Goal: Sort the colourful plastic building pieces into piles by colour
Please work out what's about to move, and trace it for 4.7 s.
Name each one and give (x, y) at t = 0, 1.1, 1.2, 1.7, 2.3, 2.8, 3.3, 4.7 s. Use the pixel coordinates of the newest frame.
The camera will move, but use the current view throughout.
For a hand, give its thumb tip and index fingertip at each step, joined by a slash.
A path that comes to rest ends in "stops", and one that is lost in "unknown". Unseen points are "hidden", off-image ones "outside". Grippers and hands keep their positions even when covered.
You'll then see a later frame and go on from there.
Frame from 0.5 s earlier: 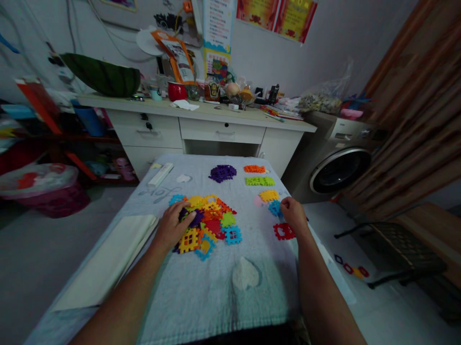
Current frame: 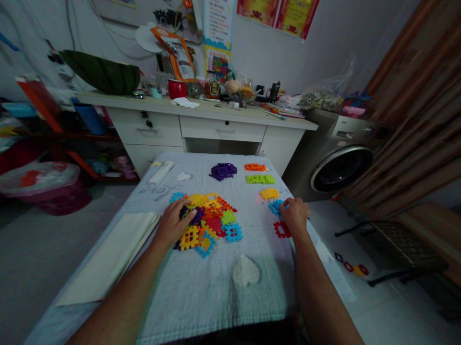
blue square window piece: (233, 232) (234, 231) (238, 227) (273, 207) (277, 207) stops
left hand: (194, 211)/(192, 204) (195, 211)/(192, 204) (195, 211)/(193, 204) (195, 211)/(192, 204) (195, 211)/(192, 203) (194, 210)/(192, 203) (196, 211)/(193, 203) (199, 243)/(192, 203)
right hand: (284, 205)/(285, 206) (233, 243)/(231, 222) (238, 238)/(235, 217) (276, 213)/(273, 199) (260, 212)/(256, 201) (228, 230)/(215, 217) (226, 230)/(218, 218) (236, 216)/(236, 208)

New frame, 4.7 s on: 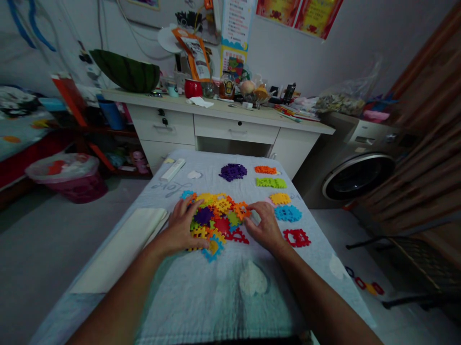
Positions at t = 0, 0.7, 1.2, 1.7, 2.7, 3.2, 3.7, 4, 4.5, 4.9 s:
orange plastic piece: (243, 209) (273, 168) stops
purple plastic piece: (204, 216) (204, 216) (204, 216) (204, 216) (211, 203) (241, 178) (238, 176) stops
left hand: (207, 243)/(203, 202) (215, 233)/(211, 203) (217, 227)/(210, 202) (215, 222)/(211, 203) (200, 205)/(201, 200) stops
right hand: (246, 219)/(246, 210) (278, 172)/(279, 173) (278, 172)/(279, 173) unknown

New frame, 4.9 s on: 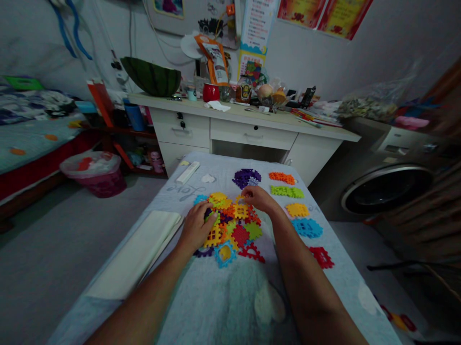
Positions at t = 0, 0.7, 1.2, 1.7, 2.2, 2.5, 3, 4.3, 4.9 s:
yellow plastic piece: (242, 202) (238, 211) (240, 207) (287, 202) (290, 210) (291, 209) (299, 212) stops
right hand: (246, 201)/(242, 199) (244, 214)/(240, 213) (242, 216)/(236, 203) (287, 206)/(281, 193) (294, 217)/(287, 203) (295, 215)/(288, 202) (308, 230)/(300, 215) (279, 227)/(273, 211) (216, 200)/(219, 192)

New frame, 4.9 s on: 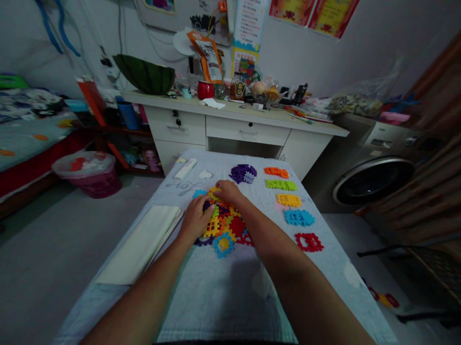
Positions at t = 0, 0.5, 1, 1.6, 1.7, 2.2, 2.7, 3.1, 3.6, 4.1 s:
yellow plastic piece: (215, 192) (265, 187) (290, 200) (293, 200) (293, 200) (293, 200) (293, 200) (293, 200) hidden hidden
yellow plastic piece: hidden (224, 197) (224, 197) (224, 197) (224, 197) (226, 194) (249, 198) (251, 199) (281, 198) (285, 198)
right hand: (214, 194)/(216, 187) (268, 195)/(259, 182) (304, 204)/(294, 194) (255, 203)/(248, 196) (243, 205)/(237, 199) (231, 195)/(228, 189) (257, 201)/(250, 197) (253, 206)/(247, 197) (284, 202)/(278, 193) (261, 208)/(257, 198)

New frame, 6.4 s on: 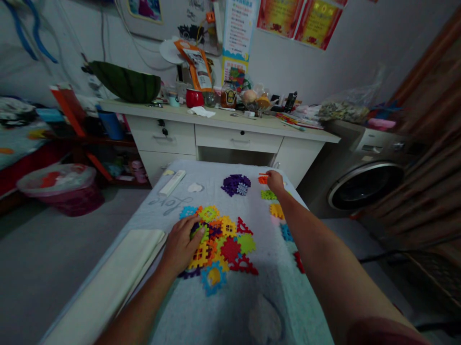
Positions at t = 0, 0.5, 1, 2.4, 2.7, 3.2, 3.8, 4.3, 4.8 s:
red triangle piece: (243, 226) (243, 226) (243, 226) (278, 241) (280, 261) (299, 253) (301, 263) (304, 265) hidden
red triangle piece: (244, 265) (244, 265) (244, 265) (244, 265) (244, 265) (244, 265) (244, 265) (245, 266) (299, 263)
right hand: (271, 179)/(265, 175) (274, 186)/(268, 177) (237, 216)/(232, 213) (276, 244)/(274, 236) (281, 264)/(277, 254) (302, 255)/(295, 250) (303, 257)/(298, 249) (254, 272)/(248, 266) (303, 266)/(296, 254)

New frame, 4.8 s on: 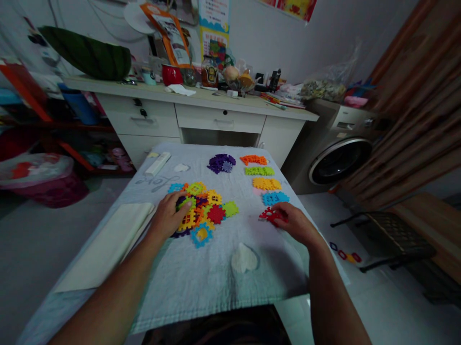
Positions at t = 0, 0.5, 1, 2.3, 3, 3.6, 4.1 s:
red triangle piece: (270, 215) (284, 219) (279, 214) stops
lime green square piece: (230, 209) (230, 209) (231, 209) (259, 167) stops
solid red square piece: (215, 215) (215, 215) (215, 215) (215, 215) (215, 215) (220, 213) (259, 198)
right hand: (276, 220)/(271, 212) (295, 220)/(294, 217) (238, 216)/(230, 206) (264, 165)/(263, 164) (227, 209)/(223, 196) (228, 213)/(224, 210) (262, 196)/(260, 196)

